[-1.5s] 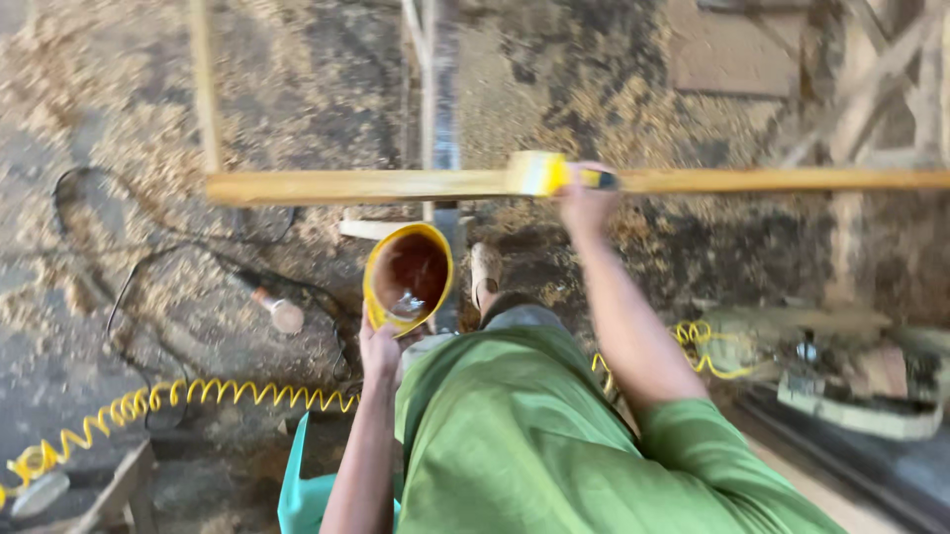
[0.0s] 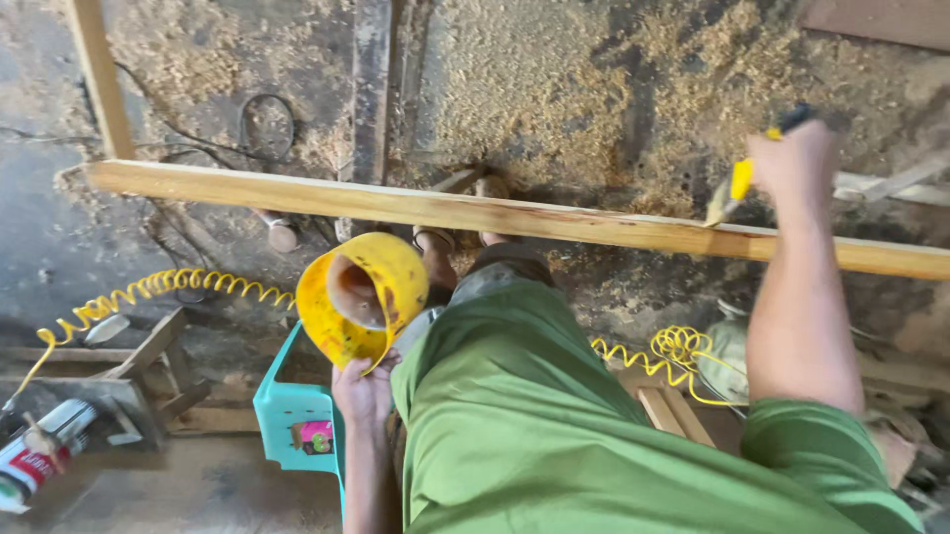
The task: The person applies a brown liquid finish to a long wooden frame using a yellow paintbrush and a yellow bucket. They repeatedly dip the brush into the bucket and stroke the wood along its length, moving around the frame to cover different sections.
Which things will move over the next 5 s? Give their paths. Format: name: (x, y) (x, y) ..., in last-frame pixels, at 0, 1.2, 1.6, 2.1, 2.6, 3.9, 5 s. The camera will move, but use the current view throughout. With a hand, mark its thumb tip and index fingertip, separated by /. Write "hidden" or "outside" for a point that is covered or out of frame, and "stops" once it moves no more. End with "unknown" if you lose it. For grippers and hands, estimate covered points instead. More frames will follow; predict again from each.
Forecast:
yellow plastic bucket: (362, 300) (259, 279) (253, 285) (247, 291) (256, 299) (283, 297) (315, 298)
yellow paintbrush: (747, 172) (199, 83) (184, 106) (262, 115) (184, 113) (288, 87) (599, 144)
left hand: (364, 359)/(361, 330) (258, 336)/(255, 314) (259, 341)/(259, 318) (254, 348)/(251, 323) (262, 357)/(257, 332) (290, 352)/(289, 327) (315, 356)/(314, 329)
right hand: (743, 141)/(751, 148) (176, 54)/(184, 66) (166, 80)/(175, 88) (253, 91)/(260, 98) (184, 85)/(192, 97) (287, 60)/(290, 67) (590, 113)/(595, 120)

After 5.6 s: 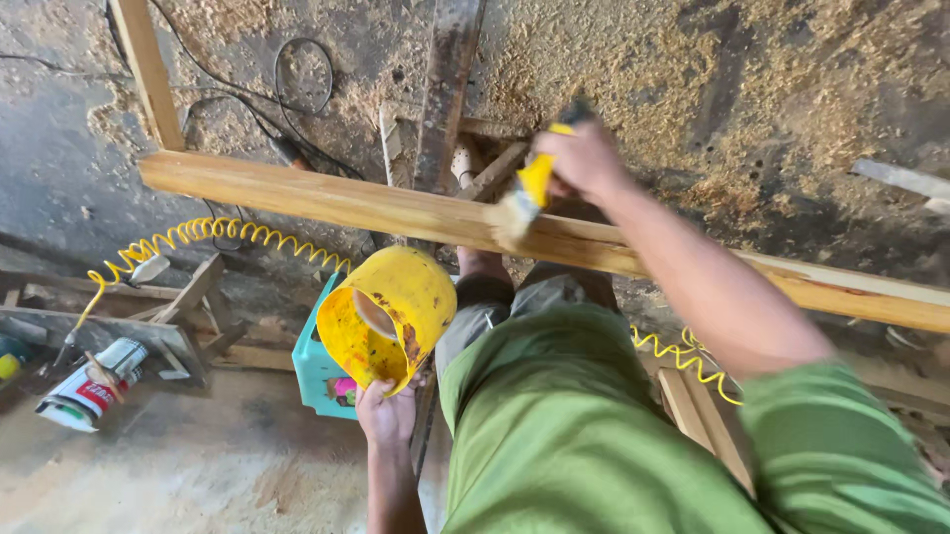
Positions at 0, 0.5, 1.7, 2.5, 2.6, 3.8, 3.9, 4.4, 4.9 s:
yellow plastic bucket: (387, 317) (417, 317) (549, 337) (676, 383) (692, 390) (780, 370) (795, 359) (858, 321) (891, 329)
yellow paintbrush: (539, 175) (684, 163) (772, 283) (932, 259) (835, 226) outside outside outside outside
left hand: (389, 382)/(383, 350) (418, 381)/(410, 342) (535, 396)/(526, 367) (688, 449)/(671, 410) (708, 452)/(689, 412) (786, 448)/(764, 405) (796, 434)/(776, 395) (828, 389)/(823, 336) (828, 371)/(839, 301)
right hand: (544, 145)/(549, 154) (708, 138)/(713, 146) (803, 275)/(797, 286) (934, 233)/(941, 232) (845, 202)/(852, 205) outside outside outside outside

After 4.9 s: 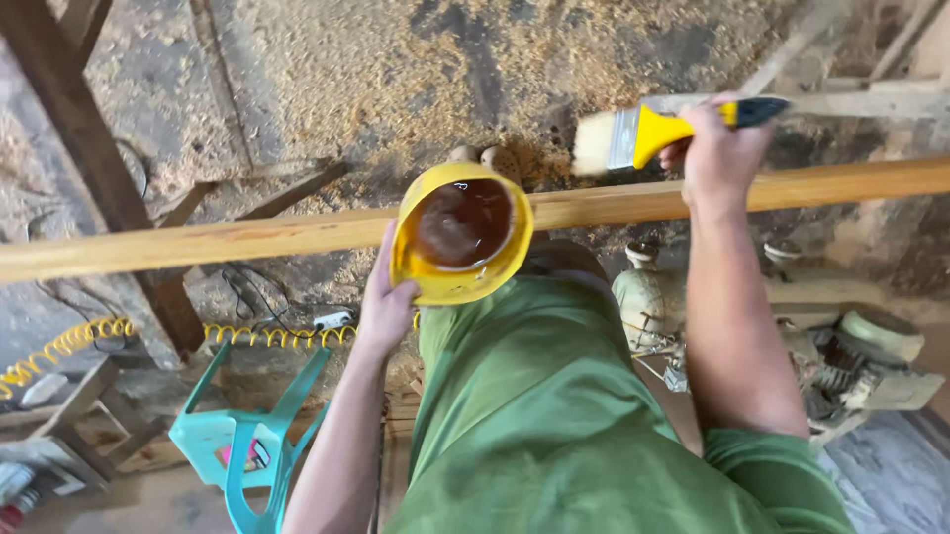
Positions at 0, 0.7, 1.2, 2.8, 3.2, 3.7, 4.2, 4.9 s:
yellow plastic bucket: (462, 233) (474, 226) (564, 174) (486, 167) (494, 178) (480, 188) (436, 208) (462, 272)
yellow paintbrush: (663, 131) (533, 216) (723, 158) (816, 126) (613, 134) (813, 157) (696, 181) (732, 217)
left hand: (413, 289)/(396, 221) (420, 272)/(404, 206) (495, 213)/(497, 142) (464, 239)/(455, 193) (469, 246)/(464, 196) (448, 254)/(445, 204) (402, 273)/(404, 221) (434, 339)/(432, 303)
right hand: (699, 112)/(709, 108) (520, 212)/(531, 210) (767, 136)/(768, 140) (805, 97)/(809, 109) (624, 112)/(632, 121) (802, 129)/(837, 128) (719, 146)/(735, 149) (764, 213)/(769, 216)

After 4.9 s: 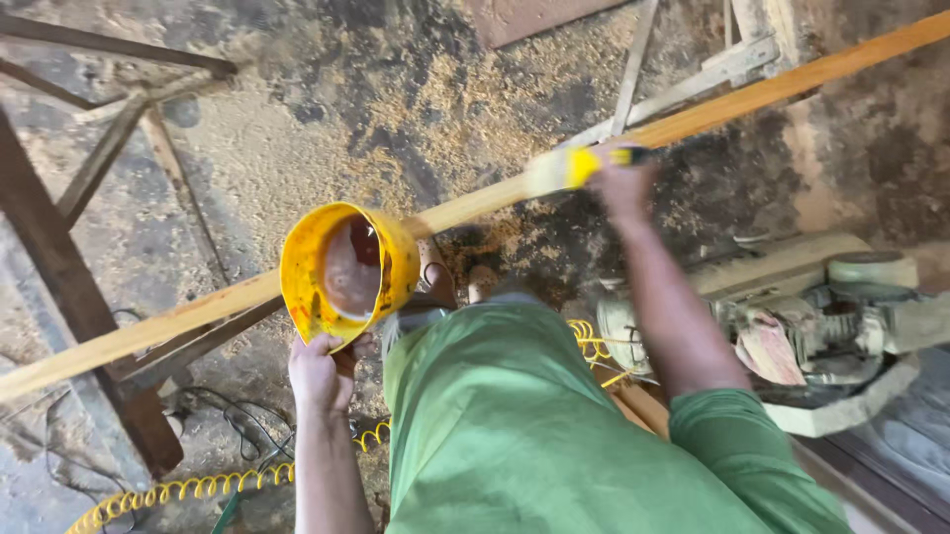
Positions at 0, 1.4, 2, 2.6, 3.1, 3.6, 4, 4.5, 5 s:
yellow plastic bucket: (349, 273) (243, 426) (220, 424) (125, 470) (106, 477) (82, 490) (90, 490) (109, 475) (105, 482)
yellow paintbrush: (580, 168) (419, 292) (434, 289) (267, 335) (315, 326) (180, 410) (374, 314) (178, 367) (110, 407)
left hand: (335, 340)/(330, 309) (236, 485)/(227, 460) (221, 480)/(210, 455) (134, 517)/(117, 497) (103, 523)/(92, 501) (88, 524)/(95, 505) (86, 526)/(91, 515) (109, 518)/(113, 500) (100, 526)/(101, 499)
right hand: (601, 154)/(607, 155) (457, 297)/(452, 296) (433, 313)/(426, 309) (268, 350)/(277, 337) (312, 343)/(319, 337) (206, 424)/(206, 412) (339, 327)/(344, 324) (198, 389)/(203, 385) (133, 420)/(140, 412)

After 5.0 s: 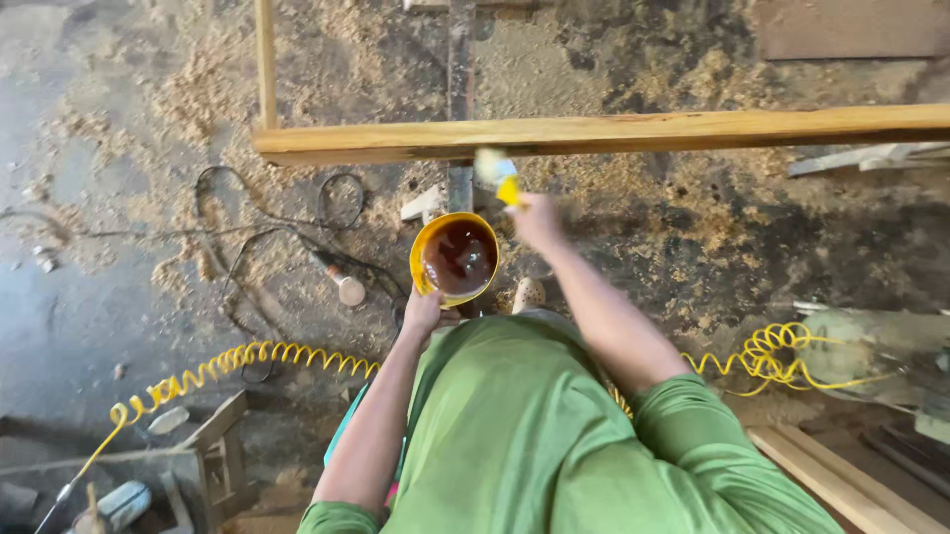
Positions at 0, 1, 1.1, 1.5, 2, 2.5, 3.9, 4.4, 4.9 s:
yellow plastic bucket: (454, 258) (459, 256) (451, 256) (429, 248) (401, 244) (362, 261) (235, 277) (231, 278) (209, 283)
yellow paintbrush: (505, 187) (470, 256) (468, 261) (491, 252) (503, 192) (615, 195) (339, 195) (426, 185) (304, 189)
left hand: (442, 295)/(436, 275) (426, 291)/(411, 266) (418, 294)/(408, 268) (396, 286)/(385, 257) (385, 293)/(394, 281) (354, 311)/(358, 298) (217, 327)/(230, 310) (218, 324)/(230, 309) (208, 329)/(224, 314)
right hand: (519, 205)/(521, 203) (490, 270)/(488, 261) (489, 278)/(486, 261) (511, 276)/(511, 257) (500, 216)/(511, 209) (594, 207)/(609, 204) (347, 213)/(353, 208) (413, 197)/(424, 194) (311, 210)/(319, 201)

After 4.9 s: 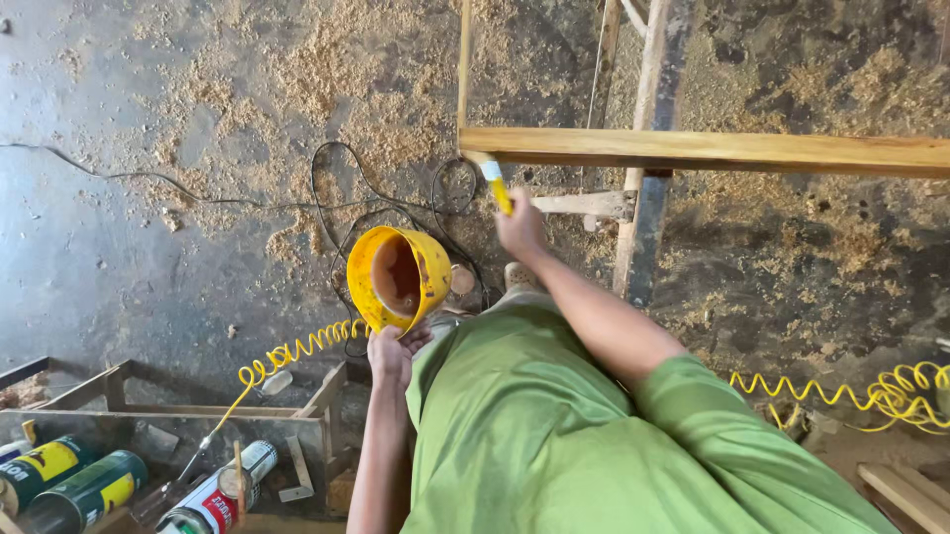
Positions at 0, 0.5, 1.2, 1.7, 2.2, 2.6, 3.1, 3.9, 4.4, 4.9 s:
yellow plastic bucket: (398, 279) (403, 253) (399, 244) (402, 253) (380, 252) (360, 233) (371, 193) (395, 134) (394, 114) (383, 106)
yellow paintbrush: (497, 190) (465, 194) (646, 195) (535, 194) (447, 199) (568, 220) (574, 157) (502, 71) (561, 88) (508, 76)
left hand: (398, 326)/(408, 310) (386, 298)/(395, 285) (378, 287)/(390, 277) (385, 297)/(396, 284) (366, 294)/(378, 282) (342, 278)/(350, 260) (348, 237)/(355, 211) (369, 171)/(375, 160) (369, 144)/(378, 138) (361, 139)/(373, 131)
right hand: (502, 213)/(509, 204) (470, 222)/(479, 214) (622, 205)/(640, 202) (536, 211)/(546, 205) (458, 211)/(465, 207) (549, 233)/(555, 227) (602, 171)/(584, 157) (505, 62)/(510, 69) (556, 80)/(563, 81) (511, 64)/(516, 70)

